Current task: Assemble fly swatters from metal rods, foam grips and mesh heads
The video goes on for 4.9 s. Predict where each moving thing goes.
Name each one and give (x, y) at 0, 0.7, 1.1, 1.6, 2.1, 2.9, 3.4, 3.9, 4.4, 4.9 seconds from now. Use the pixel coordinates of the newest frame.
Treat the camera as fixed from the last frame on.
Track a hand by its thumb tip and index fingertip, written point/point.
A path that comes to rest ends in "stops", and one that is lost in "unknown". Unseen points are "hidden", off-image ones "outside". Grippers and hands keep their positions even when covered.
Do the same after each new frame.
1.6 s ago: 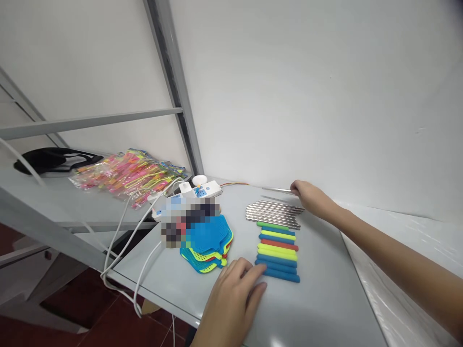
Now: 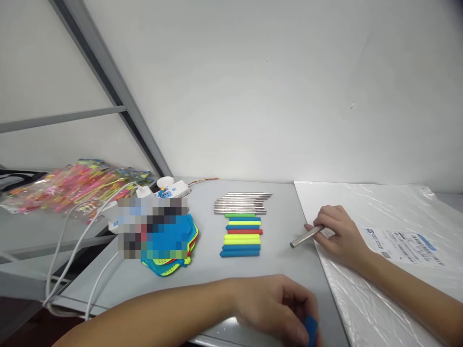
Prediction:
telescopic metal rod: (307, 235) (307, 240) (307, 241) (309, 245) (308, 256) (303, 239) (301, 231) (300, 233) (292, 228) (177, 251)
blue foam grip: (310, 330) (288, 261) (287, 258) (287, 263) (288, 270) (274, 268) (284, 248) (282, 248) (271, 244) (155, 342)
left hand: outside/(310, 328) (297, 269)/(306, 273) (299, 268)/(305, 272) (298, 270)/(304, 277) (302, 277)/(307, 284) (295, 255)/(303, 260) (286, 240)/(292, 259) (289, 243)/(292, 260) (282, 244)/(288, 248) (172, 274)/(169, 303)
right hand: (309, 226)/(319, 232) (310, 218)/(323, 230) (312, 218)/(325, 231) (315, 220)/(330, 234) (312, 232)/(328, 246) (305, 237)/(306, 237) (305, 224)/(305, 227) (302, 231)/(303, 234) (306, 222)/(299, 205) unknown

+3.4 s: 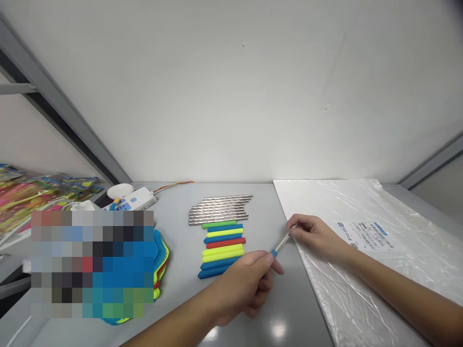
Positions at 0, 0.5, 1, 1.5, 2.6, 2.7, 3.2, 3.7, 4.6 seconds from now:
telescopic metal rod: (285, 239) (285, 241) (279, 242) (130, 305) (151, 219) (185, 185) (266, 235) (253, 229) (275, 242)
blue foam grip: (269, 260) (268, 261) (256, 264) outside (91, 340) (146, 279) (250, 305) (246, 300) (258, 303)
blue mesh swatter head: (123, 262) (123, 262) (123, 262) (123, 262) (216, 209) (250, 220) (316, 290) (303, 266) (296, 209)
left hand: (271, 252)/(279, 271) (275, 256)/(279, 274) (269, 263)/(275, 266) (124, 343)/outside (141, 253)/(154, 276) (185, 220)/(194, 237) (274, 243)/(279, 268) (263, 246)/(261, 266) (268, 253)/(287, 271)
right hand: (289, 230)/(288, 232) (286, 238)/(286, 240) (289, 228)/(281, 209) unknown

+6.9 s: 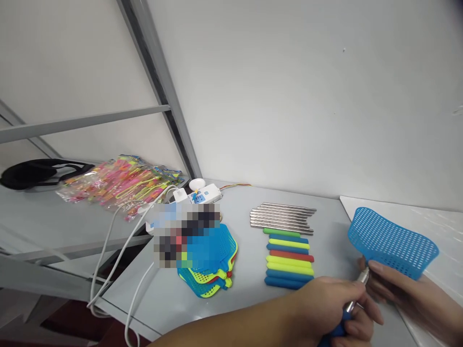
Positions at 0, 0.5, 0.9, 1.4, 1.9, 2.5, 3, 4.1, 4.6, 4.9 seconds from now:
telescopic metal rod: (363, 278) (374, 268) (361, 296) (383, 275) (423, 262) (461, 247) outside outside (446, 245) (418, 244)
blue foam grip: (343, 318) (349, 314) (342, 333) (322, 344) (316, 340) (310, 333) (292, 321) (327, 265) (300, 237) (300, 238)
blue mesh swatter head: hidden (405, 227) (423, 222) (452, 215) outside outside hidden hidden outside outside
left hand: (362, 288)/(375, 317) (362, 294)/(381, 320) (365, 286)/(373, 315) (370, 291)/(373, 318) (376, 292)/(370, 320) (376, 289)/(366, 315) (383, 313)/(378, 346) (342, 276)/(323, 276) (318, 242)/(294, 246) (320, 244)/(295, 248)

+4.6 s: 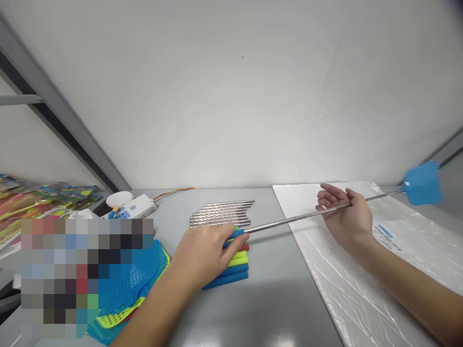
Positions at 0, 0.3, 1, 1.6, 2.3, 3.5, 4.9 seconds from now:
telescopic metal rod: (322, 212) (311, 216) (288, 218) (281, 227) (289, 232) (290, 235) (292, 230)
blue foam grip: (230, 236) (232, 237) (234, 239) (246, 248) (267, 260) (288, 274) (292, 269)
blue mesh swatter head: (422, 183) (392, 193) (351, 195) (331, 194) (316, 197) (292, 203) (291, 203)
telescopic metal rod: hidden hidden hidden hidden hidden (228, 206) (219, 209)
left hand: (244, 237)/(226, 247) (247, 238)/(228, 248) (246, 237)/(230, 247) (257, 242)/(246, 263) (277, 262)/(279, 275) (296, 295)/(296, 270) (266, 279)/(254, 279)
right hand: (345, 190)/(324, 186) (326, 199)/(308, 192) (329, 192)/(302, 195) (312, 211)/(282, 209) (300, 207)/(295, 217) (280, 245)/(274, 246) (232, 202)/(233, 207)

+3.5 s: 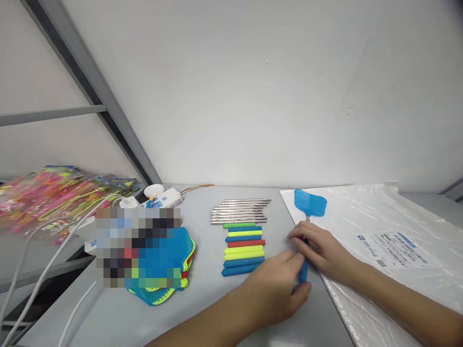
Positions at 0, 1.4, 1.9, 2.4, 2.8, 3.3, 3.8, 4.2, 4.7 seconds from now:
telescopic metal rod: (247, 200) (238, 203) (234, 202) (282, 231) (291, 256) (302, 252) (308, 274) (304, 246) (304, 260)
blue foam grip: (241, 270) hidden hidden hidden (261, 280) (278, 263) (296, 275) (277, 256) (291, 263)
left hand: (311, 289)/(312, 266) (282, 270)/(270, 269) (284, 277)/(277, 275) (258, 262)/(248, 268) (263, 281)/(253, 284) (278, 266)/(274, 270) (296, 279)/(291, 282) (283, 260)/(283, 259) (291, 270)/(290, 284)
right hand: (296, 241)/(291, 242) (250, 198)/(251, 203) (247, 197)/(249, 199) (293, 234)/(293, 232) (303, 258)/(298, 250) (315, 251)/(305, 241) (306, 275)/(298, 264) (314, 245)/(307, 240) (312, 262)/(308, 265)

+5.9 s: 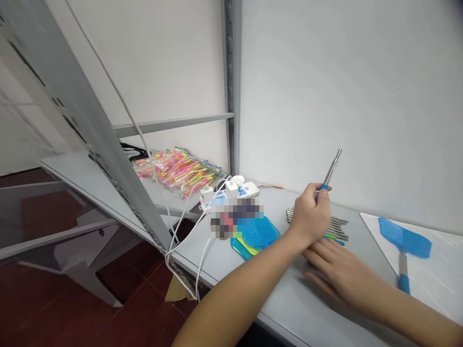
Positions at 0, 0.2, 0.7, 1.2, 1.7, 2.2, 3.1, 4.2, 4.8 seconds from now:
telescopic metal rod: (333, 167) (330, 162) (329, 153) (375, 192) (418, 264) (400, 255) (402, 257) (412, 261) (394, 241)
blue foam grip: (321, 192) (315, 187) (313, 181) (347, 218) (373, 267) (364, 258) (373, 263) (361, 265) (368, 251)
blue mesh swatter head: (257, 232) (253, 233) (295, 261) (438, 250) outside outside outside outside outside
left hand: (325, 191)/(332, 188) (321, 187)/(326, 183) (317, 178)/(324, 177) (359, 216)/(367, 219) (384, 270)/(386, 270) (374, 262)/(375, 259) (380, 258)/(383, 275) (386, 263)/(399, 281) (389, 253)/(385, 263)
right hand: (306, 276)/(296, 260) (279, 269)/(265, 242) (308, 281)/(292, 274) (446, 271)/(443, 258) (459, 257)/(446, 239) (452, 253)/(439, 241) (447, 257)/(433, 240) (447, 257)/(444, 239) outside

